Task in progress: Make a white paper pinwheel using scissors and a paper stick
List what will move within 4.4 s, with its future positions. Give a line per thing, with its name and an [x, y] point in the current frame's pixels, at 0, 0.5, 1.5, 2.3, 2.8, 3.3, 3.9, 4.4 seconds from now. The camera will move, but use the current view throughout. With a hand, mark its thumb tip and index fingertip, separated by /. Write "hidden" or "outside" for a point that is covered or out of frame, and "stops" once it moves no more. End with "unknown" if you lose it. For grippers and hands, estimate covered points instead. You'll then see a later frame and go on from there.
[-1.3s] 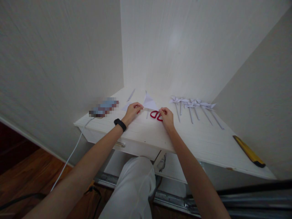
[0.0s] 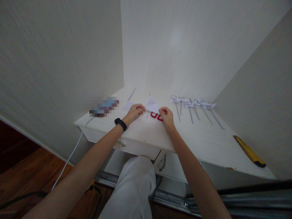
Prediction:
white folded paper triangle: [152, 106] [153, 107] [154, 109] [154, 110] [154, 111] stops

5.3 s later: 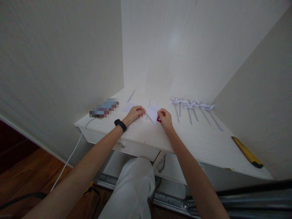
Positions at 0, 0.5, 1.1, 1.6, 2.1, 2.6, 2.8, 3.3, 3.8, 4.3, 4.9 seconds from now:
left hand: [145, 112]/[145, 112] [146, 113]/[146, 114] [146, 114]/[146, 114] [147, 115]/[147, 115] [147, 114]/[146, 115] [145, 113]/[145, 113] [145, 113]/[145, 113] [146, 114]/[146, 114] [146, 113]/[145, 113] [146, 109]/[145, 110] [146, 107]/[145, 110]

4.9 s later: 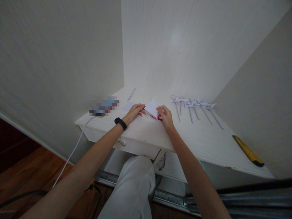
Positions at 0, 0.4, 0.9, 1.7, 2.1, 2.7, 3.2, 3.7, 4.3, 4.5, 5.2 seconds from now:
left hand: [146, 105]/[146, 109] [148, 110]/[147, 110] [148, 113]/[148, 111] [148, 111]/[146, 110] [147, 111]/[146, 110] stops

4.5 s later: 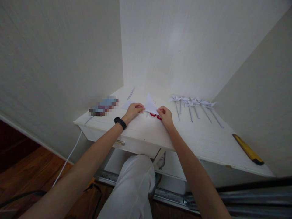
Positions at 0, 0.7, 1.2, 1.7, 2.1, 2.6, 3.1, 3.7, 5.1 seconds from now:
white folded paper triangle: [150, 105] [149, 104] [150, 104] [149, 104] [149, 104] [149, 103] [149, 103] [149, 103] [149, 113]
right hand: [158, 110]/[158, 112] [158, 111]/[157, 111] [158, 110]/[158, 111] [158, 111]/[157, 111] [158, 111]/[158, 111] [158, 110]/[158, 111] [158, 111]/[158, 111] [159, 110]/[158, 111] [159, 109]/[161, 106]

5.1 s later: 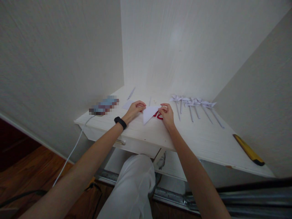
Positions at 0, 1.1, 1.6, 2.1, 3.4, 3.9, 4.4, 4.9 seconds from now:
right hand: [160, 109]/[161, 105] [159, 108]/[159, 109] [157, 108]/[159, 110] [155, 110]/[159, 111] [152, 113]/[153, 112] [154, 110]/[155, 113] stops

